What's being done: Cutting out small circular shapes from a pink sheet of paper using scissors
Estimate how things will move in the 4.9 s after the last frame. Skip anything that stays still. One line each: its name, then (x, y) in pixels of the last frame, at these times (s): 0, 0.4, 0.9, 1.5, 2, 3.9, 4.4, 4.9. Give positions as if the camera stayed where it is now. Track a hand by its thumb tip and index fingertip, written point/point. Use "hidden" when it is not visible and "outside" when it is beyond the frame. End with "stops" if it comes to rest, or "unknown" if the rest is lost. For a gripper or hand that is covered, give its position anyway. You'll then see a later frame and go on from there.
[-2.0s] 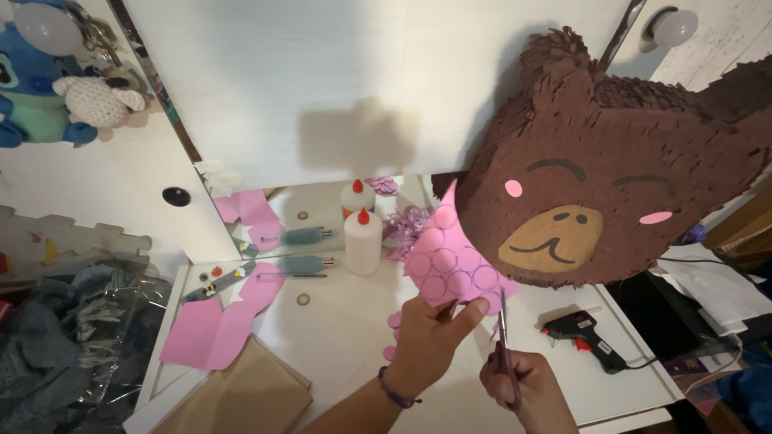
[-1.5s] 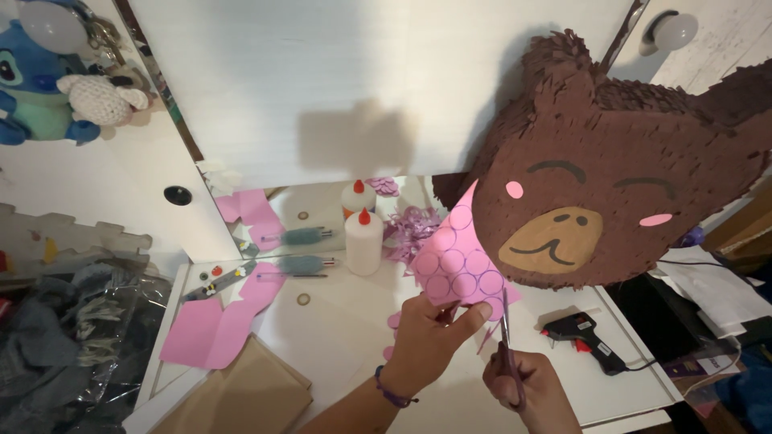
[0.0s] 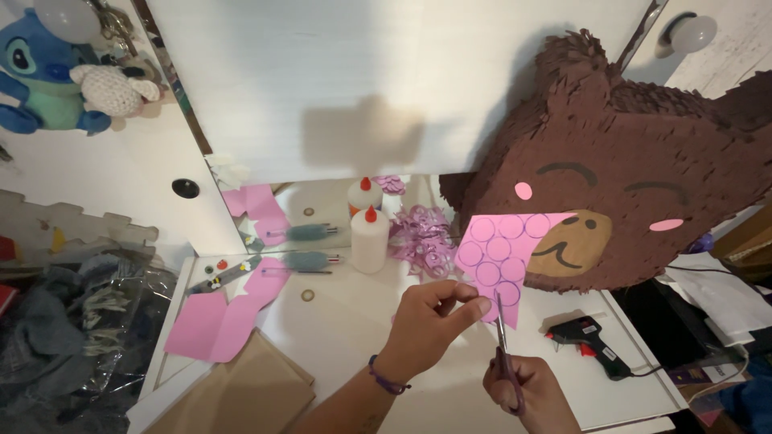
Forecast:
pink sheet with drawn circles: (501, 253) (517, 260) (525, 275) (554, 283) (553, 304) (539, 346) (540, 347) (542, 337)
left hand: (485, 303)/(477, 314) (480, 298)/(478, 309) (477, 306)/(472, 320) (490, 312)/(471, 331) (484, 312)/(458, 327) (487, 307)/(484, 326) (485, 311)/(475, 331) (480, 307)/(460, 326)
right hand: (500, 399)/(504, 396) (494, 398)/(501, 398) (492, 399)/(496, 397) (499, 398)/(507, 391) (505, 398)/(504, 393) (519, 362)/(523, 368) (529, 343)/(525, 349) (500, 385)/(500, 384)

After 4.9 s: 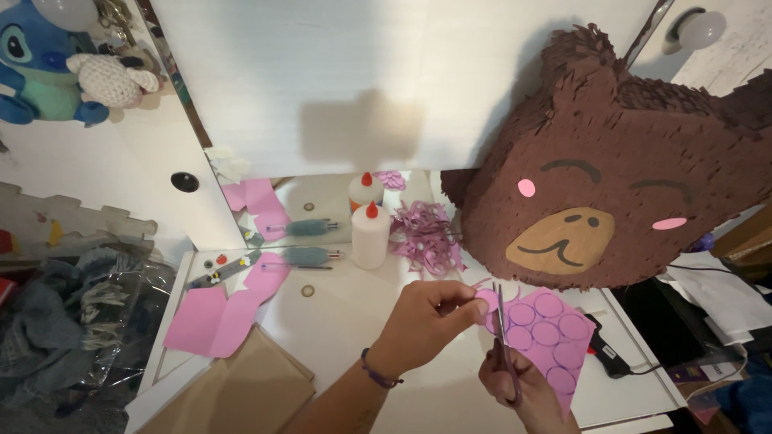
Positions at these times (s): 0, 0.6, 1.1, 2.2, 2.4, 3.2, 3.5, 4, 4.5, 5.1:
purple-handled scissors: (503, 340) (505, 341) (503, 343) (500, 346) (500, 346) (499, 343) (497, 341) (499, 347) (513, 346) (466, 366)
pink sheet with drawn circles: (546, 336) (549, 338) (545, 333) (538, 329) (537, 329) (525, 323) (522, 321) (431, 376) stops
small pink paper circle: (486, 300) (491, 305) (488, 303) (488, 309) (486, 310) (486, 309) (482, 311) (480, 313) (459, 296) hidden
left hand: (483, 306)/(463, 325) (486, 308)/(479, 327) (483, 306)/(481, 319) (481, 310)/(476, 324) (481, 308)/(477, 321) (481, 306)/(476, 318) (476, 308)/(474, 320) (476, 311)/(474, 320) (447, 291)/(451, 301) (404, 288)/(407, 288)
right hand: (500, 383)/(501, 382) (498, 393)/(494, 383) (501, 396)/(500, 388) (499, 396)/(499, 391) (489, 391)/(499, 391) (499, 397)/(501, 391) (480, 384)/(498, 390) (491, 392)/(498, 391) (485, 377)/(493, 365) (468, 383)/(475, 360)

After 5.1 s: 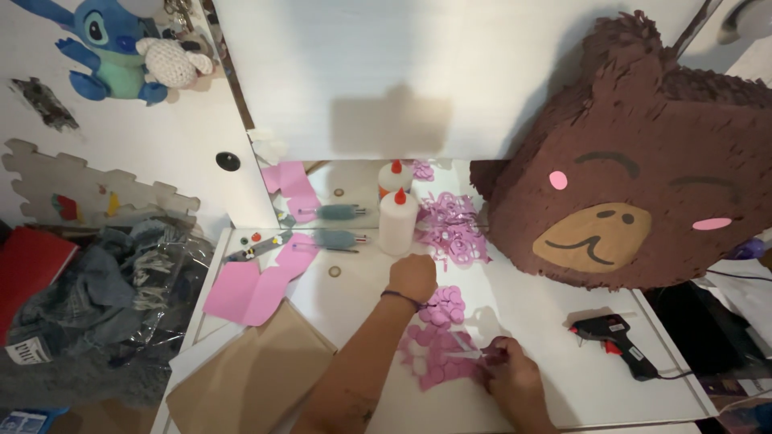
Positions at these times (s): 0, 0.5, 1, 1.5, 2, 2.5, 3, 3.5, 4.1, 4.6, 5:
purple-handled scissors: (482, 354) (581, 313) (572, 338) (541, 334) (550, 333) (553, 332) (544, 331) (528, 332) (559, 316) (540, 319) (545, 319)
pink sheet with drawn circles: (443, 356) (502, 342) (507, 303) (511, 329) (521, 331) (525, 329) (509, 324) (481, 312) (508, 285) (497, 265) (498, 266)
left hand: (425, 275)/(428, 275) (497, 310)/(500, 313) (486, 275)/(481, 291) (502, 288)/(498, 300) (509, 295)/(500, 311) (510, 301)/(507, 312) (500, 288)/(499, 293) (490, 273)/(483, 289) (507, 322)/(504, 330) (518, 297)/(517, 288) (510, 291)/(514, 285)
right hand: (484, 372)/(492, 350) (545, 326)/(584, 318) (538, 366)/(539, 367) (514, 363)/(528, 376) (520, 347)/(511, 362) (528, 349)/(530, 373) (517, 366)/(519, 373) (520, 379)/(520, 380) (537, 342)/(540, 367) (516, 354)/(522, 378) (518, 335)/(515, 370)

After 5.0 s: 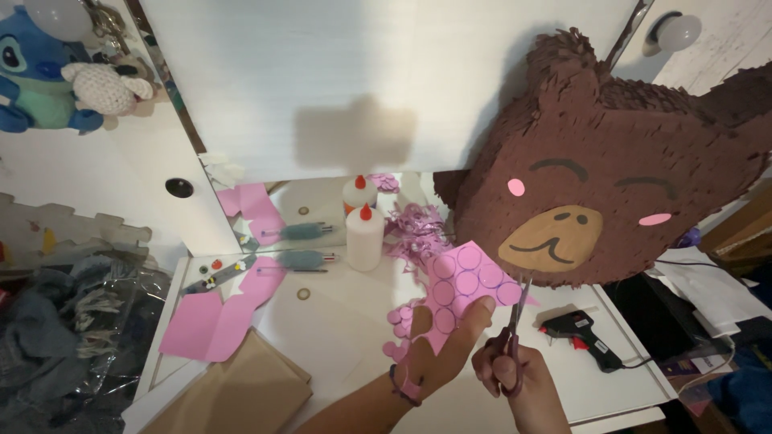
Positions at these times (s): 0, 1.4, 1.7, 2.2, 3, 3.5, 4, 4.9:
purple-handled scissors: (515, 329) (504, 333) (505, 333) (502, 334) (492, 342) (487, 343) (485, 340) (498, 336)
pink sheet with drawn circles: (464, 286) (462, 268) (463, 266) (463, 263) (471, 254) (476, 256) (481, 261) (514, 262)
left hand: (479, 308)/(482, 303) (475, 296)/(441, 318) (475, 297)/(447, 316) (470, 297)/(437, 315) (462, 285)/(442, 308) (461, 285)/(438, 307) (463, 288)/(438, 308) (479, 306)/(471, 330)
right hand: (491, 349)/(491, 384) (494, 381)/(501, 389) (491, 383)/(492, 384) (492, 380)/(496, 386) (491, 393)/(496, 392) (487, 394)/(492, 393) (488, 392)/(487, 388) (492, 390)/(495, 386)

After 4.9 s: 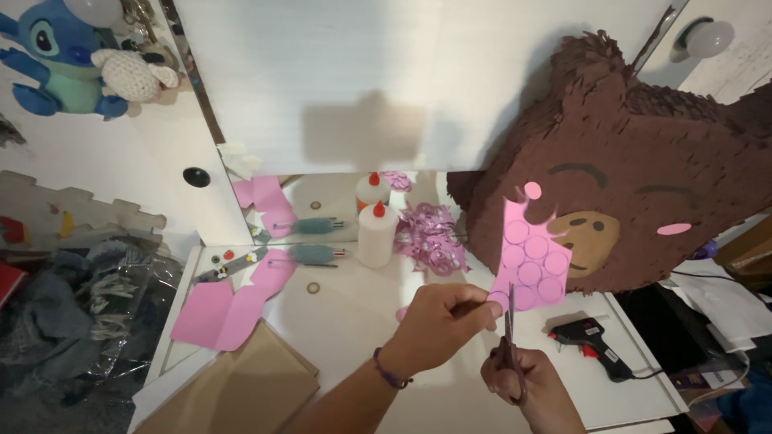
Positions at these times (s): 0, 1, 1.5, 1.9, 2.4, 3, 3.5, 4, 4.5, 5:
purple-handled scissors: (510, 338) (504, 342) (502, 341) (501, 342) (499, 343) (499, 345) (499, 346) (502, 344) (532, 350) (543, 337)
pink sheet with drawn circles: (533, 264) (546, 293) (546, 310) (539, 321) (537, 324) (533, 332) (529, 334) (532, 330) (482, 312) (479, 368)
small pink paper circle: (497, 303) (488, 301) (486, 306) (483, 305) (483, 305) (480, 310) (480, 310) (480, 307) (472, 291) (488, 317)
left hand: (496, 307)/(487, 330) (482, 301)/(480, 321) (479, 306)/(477, 319) (474, 303)/(473, 318) (475, 303)/(474, 316) (474, 308)/(473, 322) (472, 303)/(473, 316) (473, 296)/(469, 313) (469, 286)/(464, 303) (491, 306)/(484, 324)
right hand: (503, 391)/(506, 388) (509, 399)/(511, 393) (506, 396)/(507, 391) (508, 388)/(506, 382) (510, 393)/(497, 386) (509, 399)/(504, 389) (504, 397)/(505, 391) (497, 394)/(514, 391) (518, 382)/(514, 361) (497, 366)/(509, 334)

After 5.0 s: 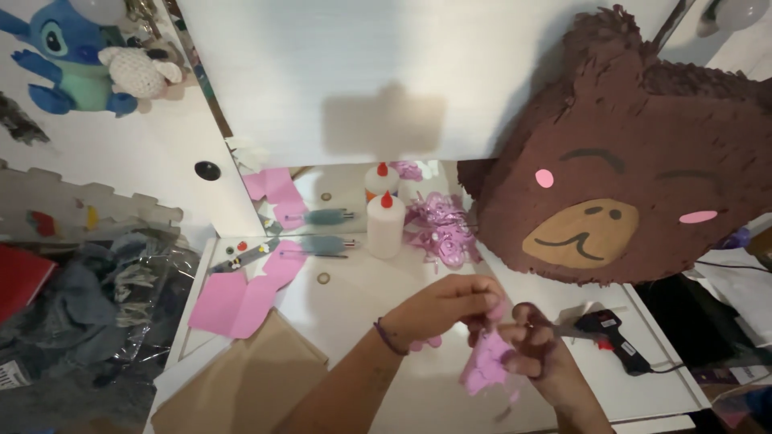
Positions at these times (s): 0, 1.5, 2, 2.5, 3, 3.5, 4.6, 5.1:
purple-handled scissors: (555, 329) (566, 334) (630, 306) (659, 329) (519, 326) stops
pink sheet with drawn circles: (487, 359) (503, 284) (545, 289) (524, 245) (531, 253) (530, 251) (546, 260) (545, 259)
left hand: (498, 297)/(491, 315) (482, 273)/(478, 276) (508, 299)/(506, 282) (489, 280)/(483, 287) (507, 296)/(486, 310) (511, 297)/(488, 314) (506, 294)/(500, 298) (501, 296)/(494, 299)
right hand: (507, 358)/(520, 326) (538, 367)/(539, 366) (553, 314)/(591, 304) (593, 342)/(608, 319) (495, 349)/(481, 355) (506, 352)/(492, 362) (518, 382)/(515, 379) (507, 358)/(512, 377)

